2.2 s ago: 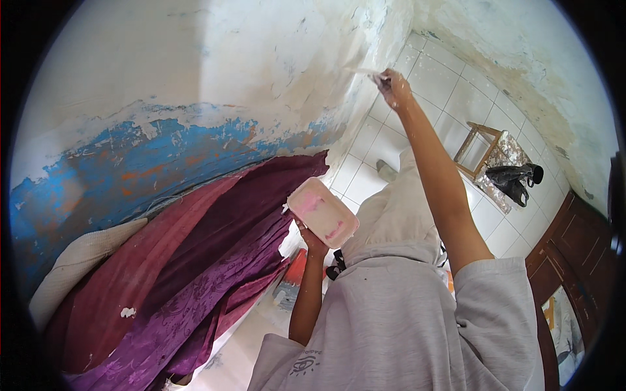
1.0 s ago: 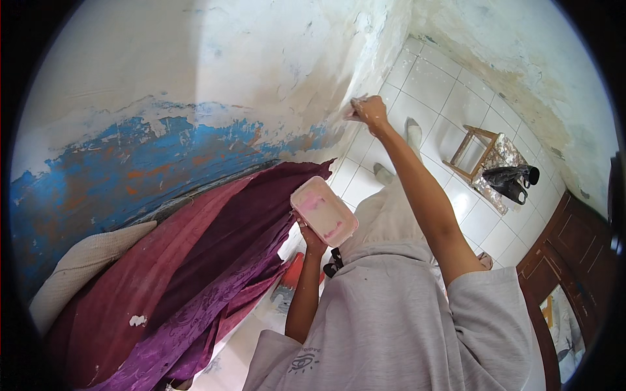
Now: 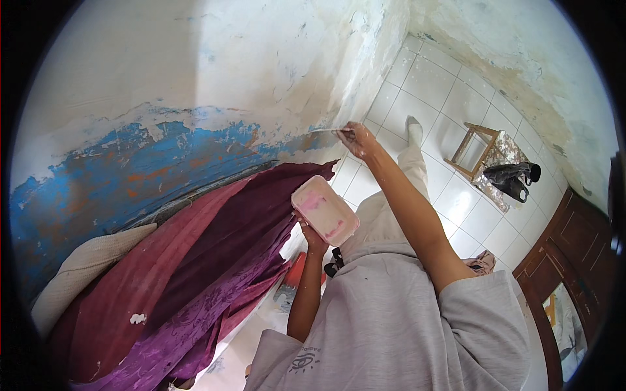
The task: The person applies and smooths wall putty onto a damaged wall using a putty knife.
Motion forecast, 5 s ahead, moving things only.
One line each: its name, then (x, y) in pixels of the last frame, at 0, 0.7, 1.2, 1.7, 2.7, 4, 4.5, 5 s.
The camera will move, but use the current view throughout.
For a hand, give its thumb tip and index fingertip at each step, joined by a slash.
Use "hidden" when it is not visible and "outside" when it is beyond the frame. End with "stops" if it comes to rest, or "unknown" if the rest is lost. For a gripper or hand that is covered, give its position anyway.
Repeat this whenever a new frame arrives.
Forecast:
pink plastic putty tub: (326, 211) (325, 215) (328, 210) (329, 211) (345, 199) hidden hidden (334, 208)
red putty knife: (331, 130) (367, 81) (341, 113) (376, 79) (389, 132) (369, 114) (374, 151) (374, 135)
left hand: (294, 215)/(313, 199) (294, 218)/(313, 203) (297, 213)/(316, 199) (298, 213)/(318, 199) (318, 197)/(335, 192) unknown
right hand: (345, 124)/(342, 128) (381, 79)/(379, 81) (352, 103)/(348, 107) (393, 74)/(383, 75) (395, 136)/(391, 136) (382, 114)/(374, 114) (378, 157)/(377, 158) (377, 140)/(375, 140)

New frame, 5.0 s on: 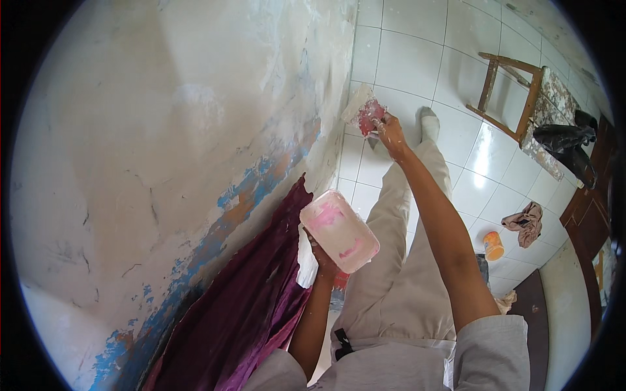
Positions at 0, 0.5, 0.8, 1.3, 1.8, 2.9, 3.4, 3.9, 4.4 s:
pink plastic putty tub: (339, 232) hidden hidden hidden hidden hidden hidden (360, 179) (368, 174)
red putty knife: (365, 110) (344, 63) (292, 72) (340, 58) outside outside outside outside (330, 4)
right hand: (372, 118)/(369, 117) (351, 77)/(349, 76) (304, 96)/(298, 82) (341, 53)/(354, 52) outside outside outside outside (341, 24)/(337, 12)

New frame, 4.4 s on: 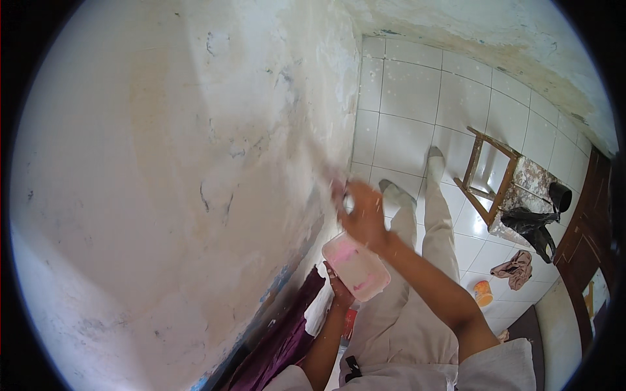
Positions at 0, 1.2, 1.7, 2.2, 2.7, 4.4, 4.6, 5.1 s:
pink plastic putty tub: (356, 267) (360, 269) (362, 270) (355, 268) hidden (350, 230) (359, 215) (386, 192)
red putty knife: (328, 174) (333, 79) (312, 191) (326, 122) (296, 189) (375, 169) (390, 178) (423, 179)
right hand: (335, 195)/(332, 183) (350, 83)/(346, 80) (320, 205)/(311, 198) (340, 121)/(333, 115) (310, 212)/(300, 189) (391, 164)/(382, 160) (406, 179)/(399, 168) (431, 192)/(430, 170)

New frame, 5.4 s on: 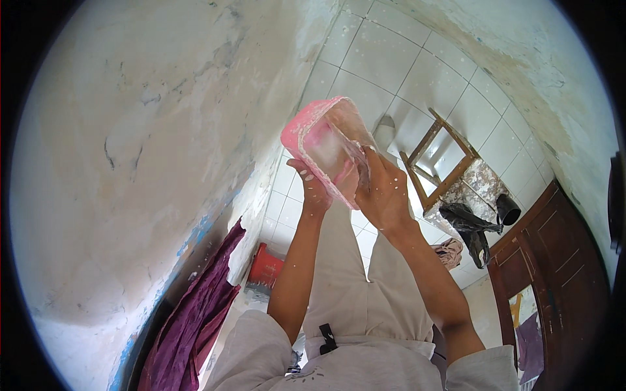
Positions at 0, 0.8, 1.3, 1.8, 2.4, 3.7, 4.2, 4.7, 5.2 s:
pink plastic putty tub: (328, 151) (323, 154) (304, 167) (306, 173) (324, 173) (277, 196) (279, 197) (281, 198) (284, 197)
red putty knife: (350, 152) (342, 166) (309, 182) (322, 169) (338, 172) (275, 78) (298, 18) (273, 36) (257, 77)
left hand: (283, 160)/(317, 132) (280, 167)/(306, 139) (288, 158)/(316, 138) (270, 171)/(299, 149) (279, 173)/(307, 153) (242, 194)/(266, 178) stops
right hand: (364, 172)/(364, 151) (358, 181)/(352, 158) (330, 199)/(328, 171) (349, 183)/(344, 161) (355, 168)/(354, 158) (283, 55)/(280, 67) (317, 13)/(305, 16) (291, 23)/(284, 28) (266, 60)/(276, 63)

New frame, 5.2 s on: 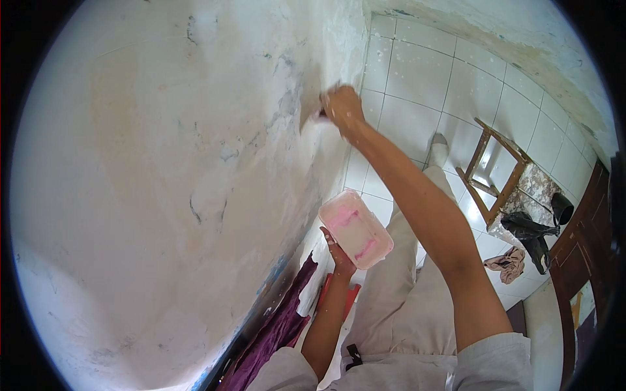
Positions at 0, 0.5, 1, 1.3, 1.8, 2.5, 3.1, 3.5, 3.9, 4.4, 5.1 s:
red putty knife: (315, 117) (356, 120) (353, 85) (330, 118) (342, 136) (330, 145) (358, 107) (349, 92) (315, 129) (327, 121) (319, 109)
right hand: (320, 101)/(330, 102) (351, 116)/(355, 118) (362, 75)/(359, 85) (333, 104)/(332, 106) (345, 113)/(344, 115) (335, 122)/(331, 126) (365, 110)/(358, 103) (354, 97)/(350, 90) (332, 135)/(325, 123) (342, 121)/(336, 110) (331, 117)/(325, 104)

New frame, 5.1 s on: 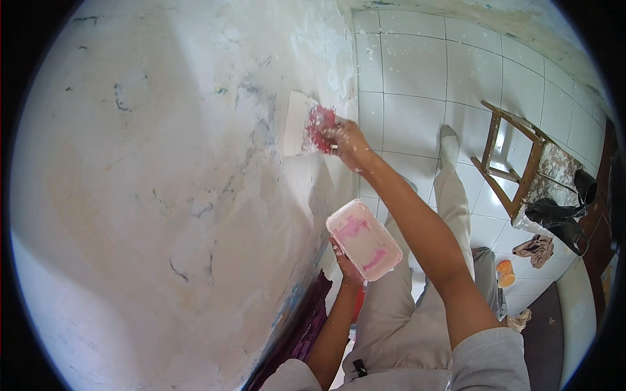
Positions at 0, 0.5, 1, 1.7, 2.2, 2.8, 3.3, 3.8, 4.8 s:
pink plastic putty tub: (364, 239) (368, 244) (374, 248) (375, 246) (379, 246) (379, 259) (374, 257) (372, 251) (370, 247)
red putty knife: (309, 126) (329, 112) (345, 153) (334, 111) (351, 148) (312, 195) (283, 149) (309, 130) (328, 110)
left hand: (330, 241)/(350, 225) (334, 243)/(355, 226) (339, 249)/(361, 234) (340, 247)/(361, 230) (343, 247)/(365, 232) (341, 251)/(362, 237) (340, 253)/(361, 238) (337, 253)/(360, 237) (336, 249)/(360, 232)
right hand: (323, 132)/(315, 119) (345, 119)/(338, 114) (347, 155)/(347, 149) (343, 114)/(341, 104) (357, 151)/(351, 146) (327, 215)/(320, 200) (295, 171)/(291, 149) (320, 131)/(315, 128) (341, 109)/(335, 101)

